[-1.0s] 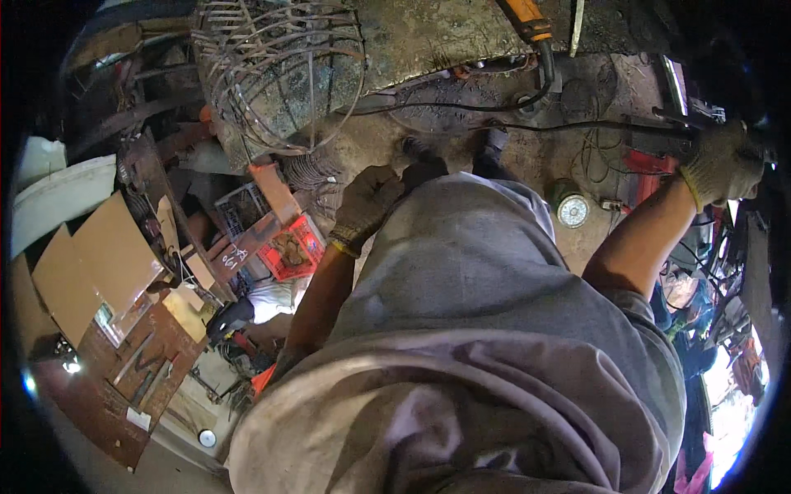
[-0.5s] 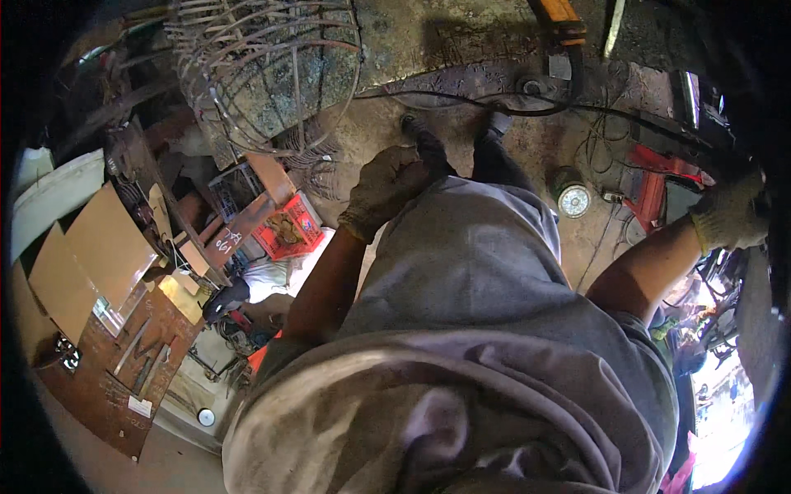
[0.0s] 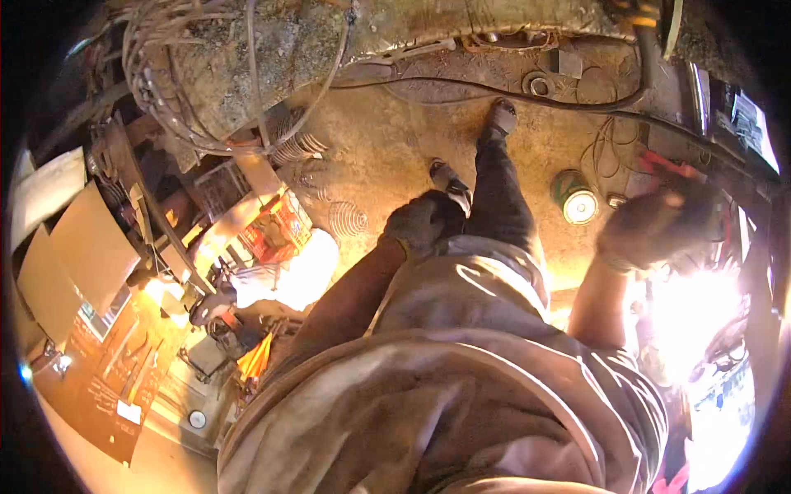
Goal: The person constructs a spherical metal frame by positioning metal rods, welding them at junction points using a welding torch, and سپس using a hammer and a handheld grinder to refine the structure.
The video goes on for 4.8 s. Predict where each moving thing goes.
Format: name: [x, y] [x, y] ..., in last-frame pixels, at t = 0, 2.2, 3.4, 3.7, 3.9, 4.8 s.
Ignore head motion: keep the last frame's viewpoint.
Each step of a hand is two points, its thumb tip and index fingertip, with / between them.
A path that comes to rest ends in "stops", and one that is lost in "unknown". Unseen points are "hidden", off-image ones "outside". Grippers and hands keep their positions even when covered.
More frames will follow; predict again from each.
orange angle grinder: [643, 10] hidden [282, 239] [278, 226] [280, 215] [262, 232]
left hand: [446, 223]/[438, 204] [216, 177]/[202, 162] [248, 343]/[254, 280] [269, 307]/[296, 255] [271, 291]/[293, 237] [259, 305]/[282, 258]

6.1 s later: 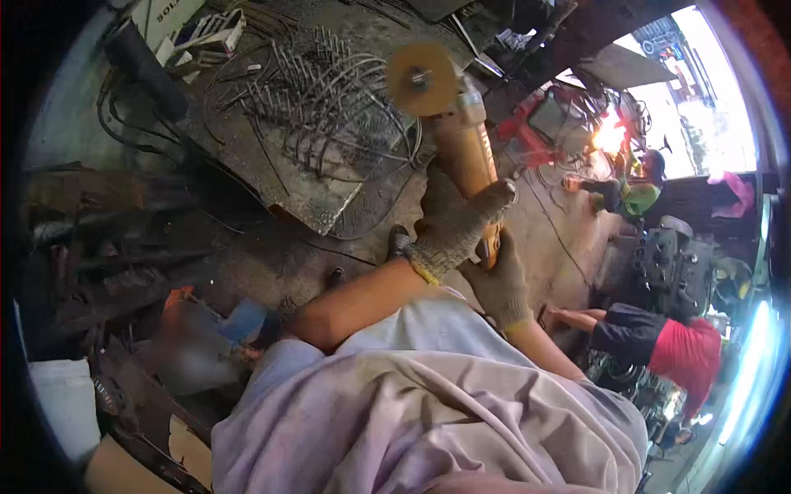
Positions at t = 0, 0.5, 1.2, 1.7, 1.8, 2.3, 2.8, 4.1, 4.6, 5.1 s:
orange angle grinder: [463, 146] [452, 49] [426, 46] [428, 56] stops
steel hammer: hidden hidden outside outside outside outside outside outside [410, 202] [359, 211]
left hand: [508, 196]/[470, 165] [398, 200]/[376, 181] [285, 194]/[252, 192] [254, 174]/[219, 188] [239, 174]/[214, 187] [243, 185]/[228, 190] [248, 183]/[238, 192] [265, 188]/[255, 190] [285, 150]/[270, 126] [286, 143]/[283, 122]
right hand: [468, 261]/[491, 228] [470, 121]/[468, 116] [445, 108]/[450, 109] [474, 66]/[480, 56] [470, 46]/[474, 35] [423, 11]/[425, 13] outside outside [416, 220]/[416, 196] [372, 228]/[374, 203]

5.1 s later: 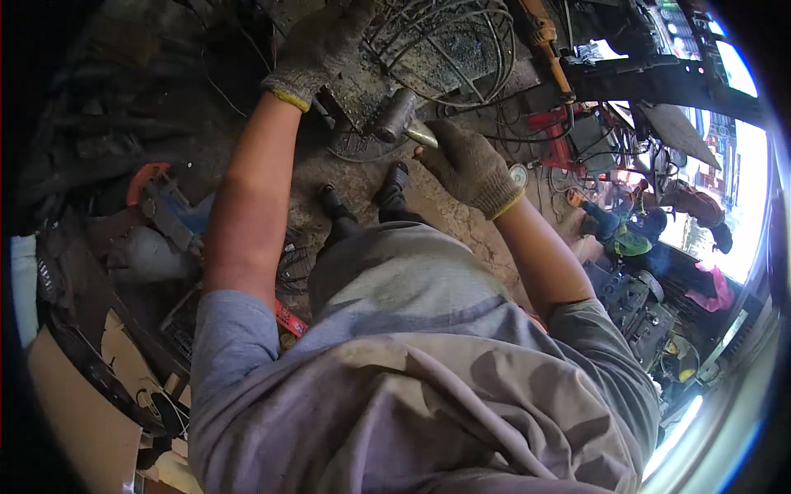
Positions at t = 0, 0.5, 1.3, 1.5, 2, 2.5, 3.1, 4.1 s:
steel hammer: [412, 127] [405, 121] [378, 144] [398, 98] [416, 146] [523, 124] [542, 81] outside
left hand: [345, 28]/[354, 5] [366, 31]/outside [372, 35]/outside [367, 43]/outside [353, 37]/[370, 0] [318, 3]/outside [379, 83]/[357, 76] [372, 129]/[349, 111]
right hand: [420, 152]/[427, 126] [412, 145]/[422, 123] [397, 155]/[413, 136] [402, 124]/[424, 116] [425, 166]/[430, 153] [516, 136]/[504, 135] [532, 70]/[536, 52] outside

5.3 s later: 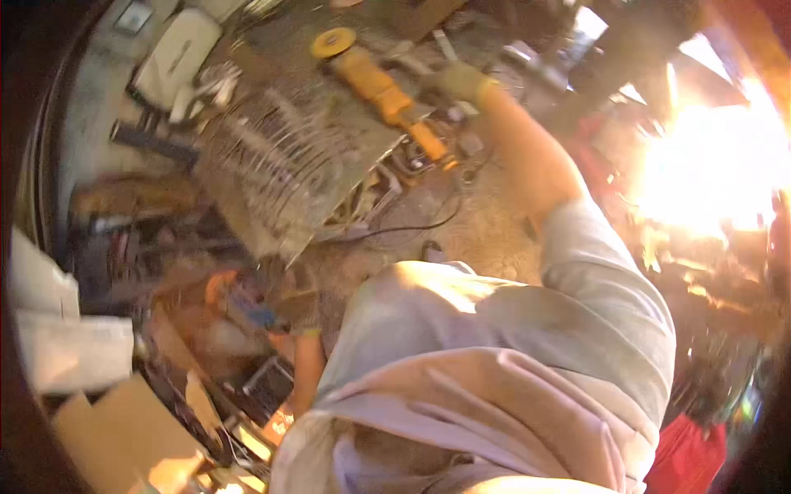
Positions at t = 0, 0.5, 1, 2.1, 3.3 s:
curved metal rod: hidden hidden [210, 131] [217, 129] [186, 144]
left hand: [300, 266]/[281, 260] [294, 259]/[276, 251] [303, 263]/[287, 252] [221, 184]/[208, 186] [197, 183]/[188, 190]
right hand: [427, 93]/[428, 85] [459, 99]/[465, 81] [483, 93]/[494, 80] [447, 91]/[448, 75] [430, 112]/[438, 80]

